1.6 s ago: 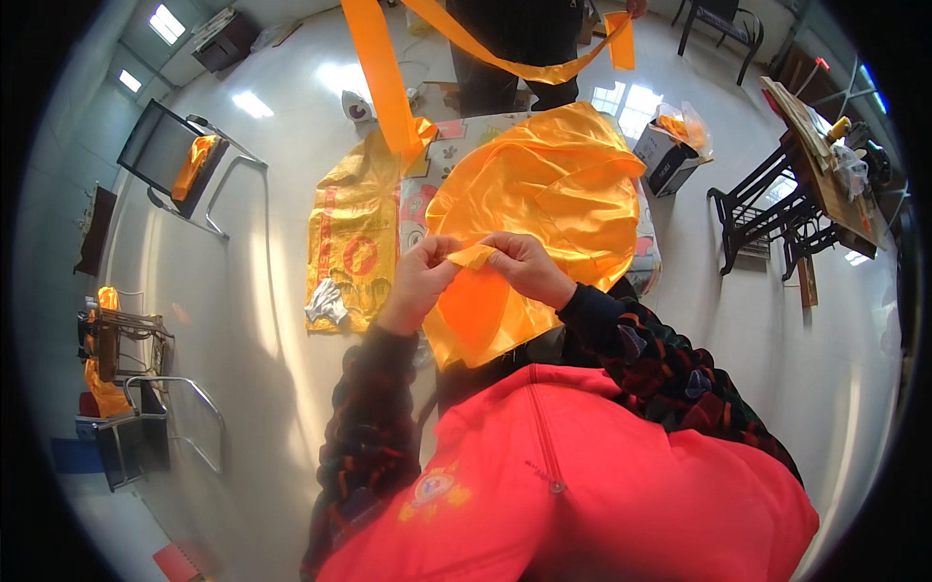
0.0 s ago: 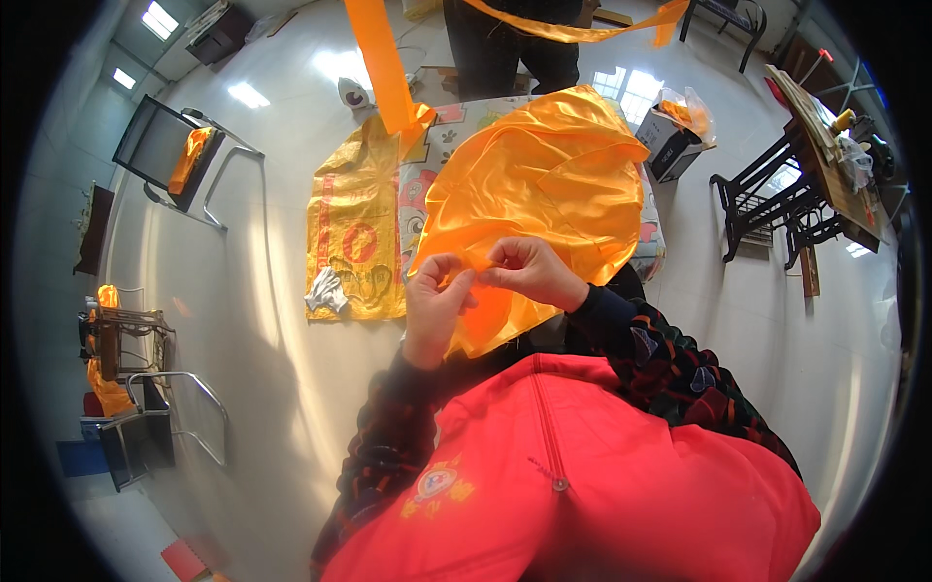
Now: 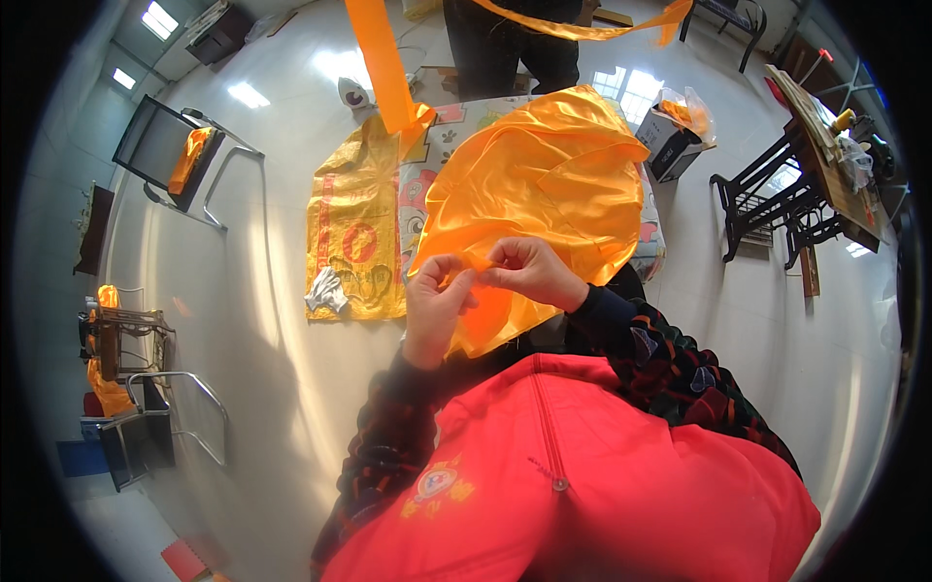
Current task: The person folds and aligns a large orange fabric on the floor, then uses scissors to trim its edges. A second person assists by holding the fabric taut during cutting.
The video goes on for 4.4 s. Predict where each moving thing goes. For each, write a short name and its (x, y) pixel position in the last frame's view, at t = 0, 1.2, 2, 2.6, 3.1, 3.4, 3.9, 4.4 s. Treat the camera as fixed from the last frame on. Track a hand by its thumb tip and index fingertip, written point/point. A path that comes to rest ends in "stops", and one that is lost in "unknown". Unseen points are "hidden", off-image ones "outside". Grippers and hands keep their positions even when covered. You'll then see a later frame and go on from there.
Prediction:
large orange satin fabric: (532, 204) (528, 206) (519, 201) (517, 191) (516, 190) (519, 188) (536, 183) (544, 186)
long orange fabric strip: (376, 51) (376, 51) (376, 51) (376, 51) (376, 51) (376, 51) (457, 64) (459, 73)
left hand: (468, 269)/(462, 262) (472, 279)/(470, 276) (412, 166)/(414, 160) (434, 173)/(417, 170) (436, 172)/(415, 170) (459, 171)/(433, 155) (517, 214)/(524, 194) (482, 182)/(489, 182)
right hand: (483, 273)/(489, 271) (504, 247)/(509, 239) (555, 205)/(558, 199) (558, 212)/(558, 203) (555, 216)/(557, 209) (551, 222)/(552, 216) (549, 232)/(550, 227) (554, 240)/(556, 235)

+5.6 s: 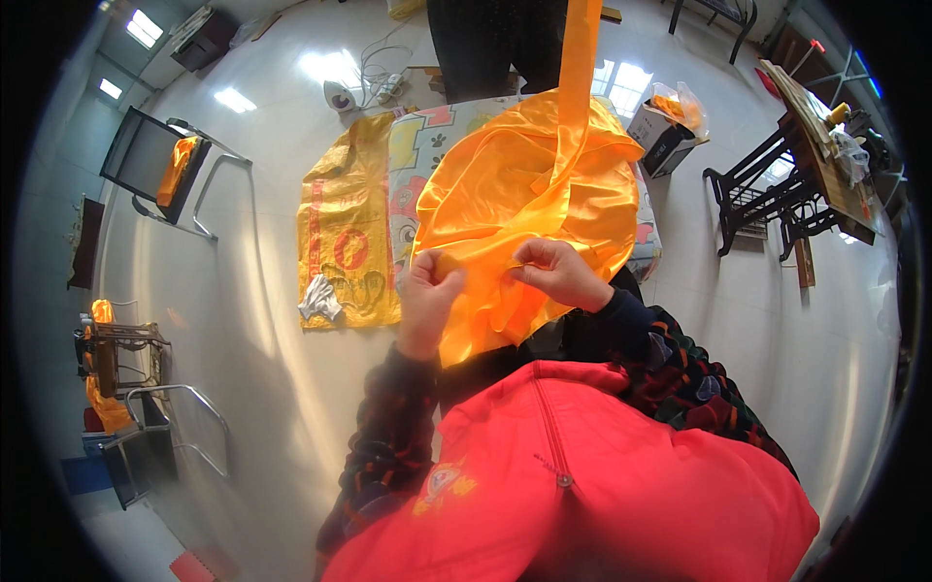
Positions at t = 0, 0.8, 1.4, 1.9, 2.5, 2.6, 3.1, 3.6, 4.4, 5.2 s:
large orange satin fabric: (524, 211) (526, 209) (526, 210) (526, 209) (509, 217) (508, 218) (503, 219) (501, 219) (500, 220) (521, 205)
long orange fabric strip: (572, 116) (564, 116) (565, 117) (563, 116) (559, 109) (559, 109) (563, 117) (567, 114) (574, 117) (591, 121)
left hand: (463, 269)/(460, 254) (488, 274)/(497, 259) (491, 278)/(497, 260) (496, 279)/(496, 258) (480, 277)/(466, 267) (477, 280)/(470, 273) (486, 293)/(478, 283) (479, 286)/(462, 278) (490, 320)/(474, 316) (479, 299)/(466, 290)
right hand: (511, 273)/(510, 268) (508, 270)/(505, 262) (507, 268)/(507, 259) (508, 266)/(508, 257) (550, 201)/(547, 195) (554, 195)/(549, 190) (558, 193)/(555, 185) (572, 190)/(569, 187) (553, 189)/(552, 185) (488, 232)/(488, 191)

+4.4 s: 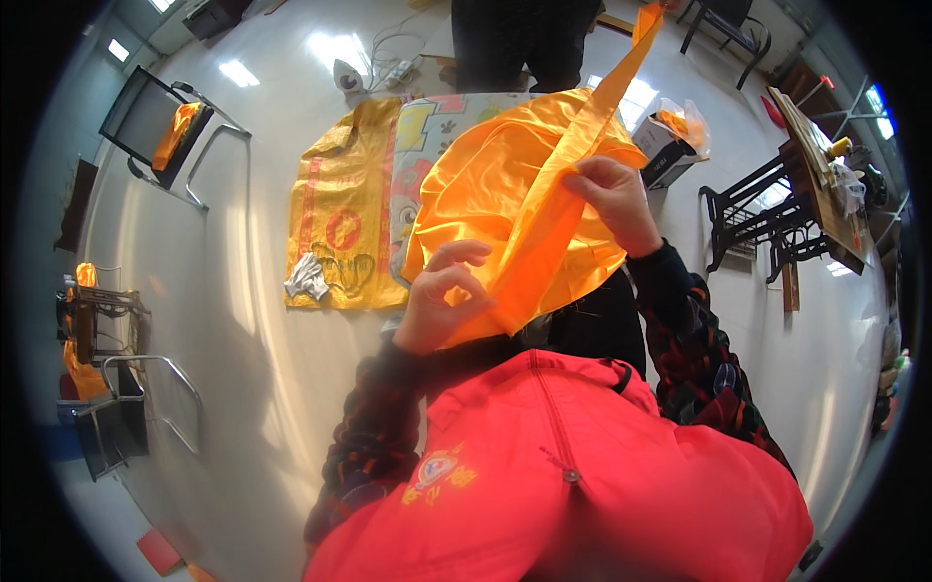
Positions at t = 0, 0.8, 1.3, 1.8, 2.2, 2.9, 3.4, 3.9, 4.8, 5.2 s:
large orange satin fabric: (513, 204) (536, 190) (524, 223) (490, 242) (473, 218) (492, 160) (506, 160) (517, 183) (483, 210) (499, 200)
long orange fabric strip: (594, 113) (609, 120) (576, 115) (594, 103) (537, 65) (556, 57) (559, 56) (522, 72) (461, 120) (461, 120)
left hand: (494, 302)/(479, 296) (488, 277)/(478, 266) (344, 281)/(320, 269) (156, 333)/(146, 334) (41, 357)/(44, 310) (236, 141)/(241, 142) (274, 131)/(267, 120) (247, 166)/(244, 159) (227, 284)/(220, 276) (350, 269)/(340, 262)
right hand: (567, 180)/(565, 176) (498, 215)/(502, 175) (511, 307)/(516, 267) (541, 295)/(543, 281) (566, 213)/(573, 210) (572, 192)/(584, 155) (559, 222)/(556, 217) (544, 264)/(545, 259) (529, 226)/(523, 211) (557, 212)/(559, 209)

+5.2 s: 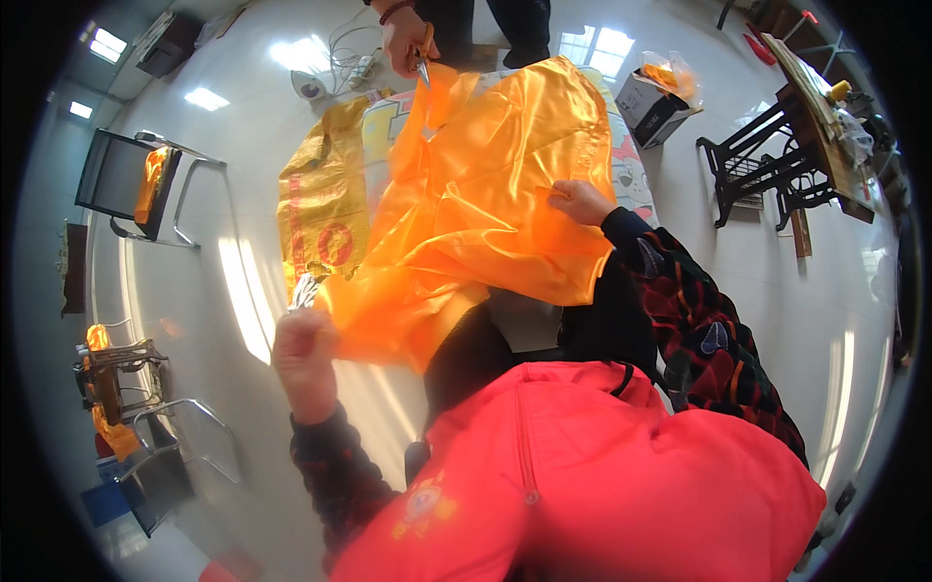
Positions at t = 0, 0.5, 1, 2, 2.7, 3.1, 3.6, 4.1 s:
large orange satin fabric: (481, 211) (468, 230) (456, 239) stops
left hand: (333, 331)/(320, 328) (467, 391)/(462, 382) (438, 363)/(425, 351) (450, 362)/(435, 345) (447, 361)/(440, 355) (443, 360)/(440, 357) (445, 352)/(445, 343) (451, 345)/(452, 342)
right hand: (549, 203)/(550, 197) (558, 244)/(552, 240) (462, 357)/(452, 346) (462, 355)/(460, 350) (463, 354)/(462, 349) (464, 354)/(463, 350) (467, 351)/(465, 346) (464, 348)/(460, 333)

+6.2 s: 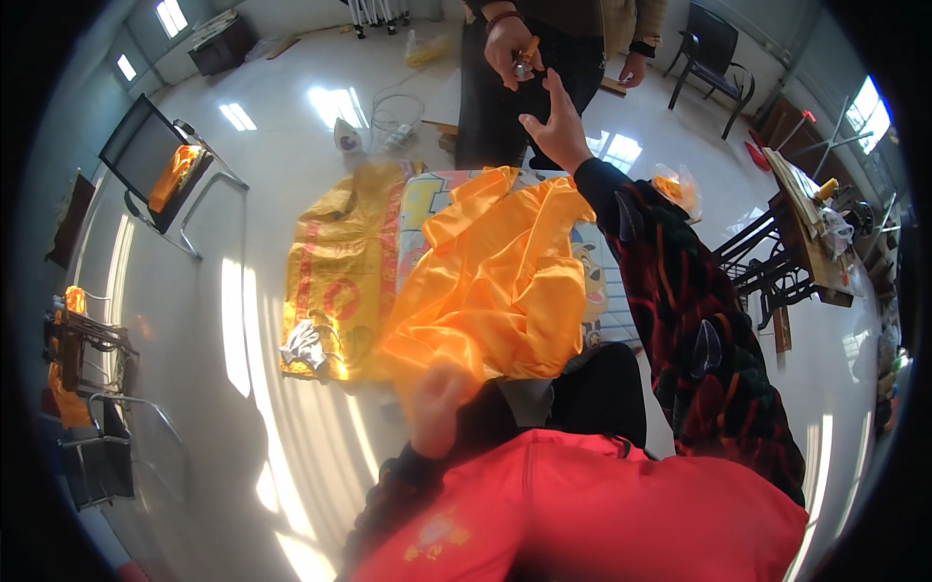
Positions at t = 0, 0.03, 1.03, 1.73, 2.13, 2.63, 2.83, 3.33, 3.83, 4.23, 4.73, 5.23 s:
orange-handled scissors: (524, 61) (524, 61) (590, 329) (536, 408) (522, 405) (526, 409) (525, 409) (525, 408) (529, 407) (592, 333) (612, 298) (615, 291)
left hand: (460, 376)/(466, 373) (460, 376)/(466, 373) (459, 374)/(465, 371) (459, 383)/(463, 378) (459, 385)/(463, 381) (460, 385)/(465, 385) (462, 387)/(467, 386) (465, 388)/(470, 388) (467, 389)/(471, 389) (471, 400)/(475, 400) (489, 432)/(488, 432) (497, 429)/(499, 425)
right hand: (525, 116)/(553, 73) (520, 110)/(550, 66) (604, 277)/(587, 296) (533, 400)/(519, 415) (533, 410)/(513, 392) (535, 446)/(518, 402) (534, 446)/(520, 400) (532, 438)/(522, 401) (529, 425)/(520, 397) (578, 322)/(584, 310) (608, 286)/(615, 263) (553, 270)/(553, 261)

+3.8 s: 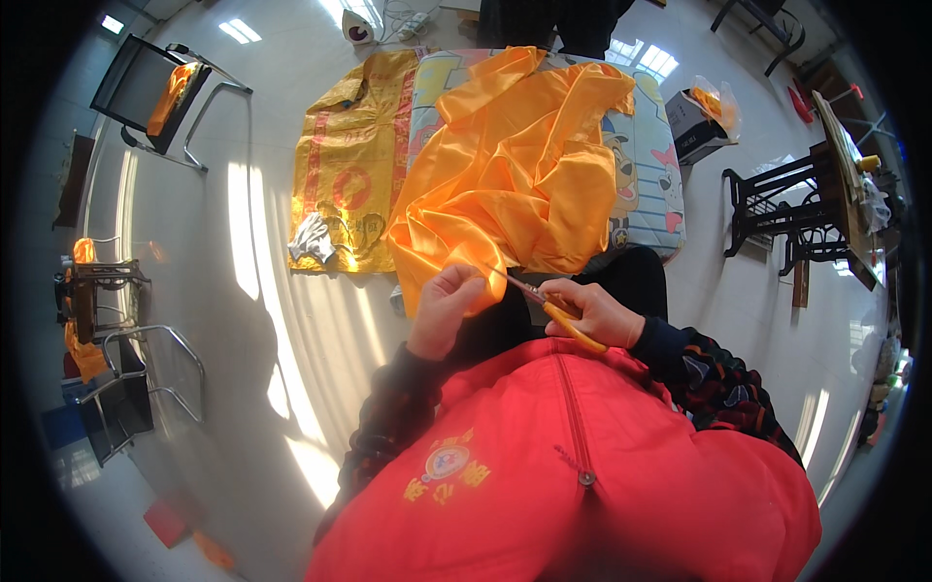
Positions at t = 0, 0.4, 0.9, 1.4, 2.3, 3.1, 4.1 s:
large orange satin fabric: (508, 173) (522, 171) (522, 169) (504, 176) (507, 188) stops
orange-handled scissors: (548, 304) (620, 231) (643, 199) (650, 187) stops
left hand: (479, 278)/(483, 278) (483, 291)/(487, 292) (500, 330)/(500, 330) (510, 326)/(512, 322) (496, 342)/(498, 327) (444, 328)/(450, 299) (449, 326)/(447, 295)
right hand: (545, 325)/(538, 291) (605, 217)/(612, 206) (638, 186)/(648, 163) (581, 156)/(582, 148) (483, 299)/(482, 295) unknown

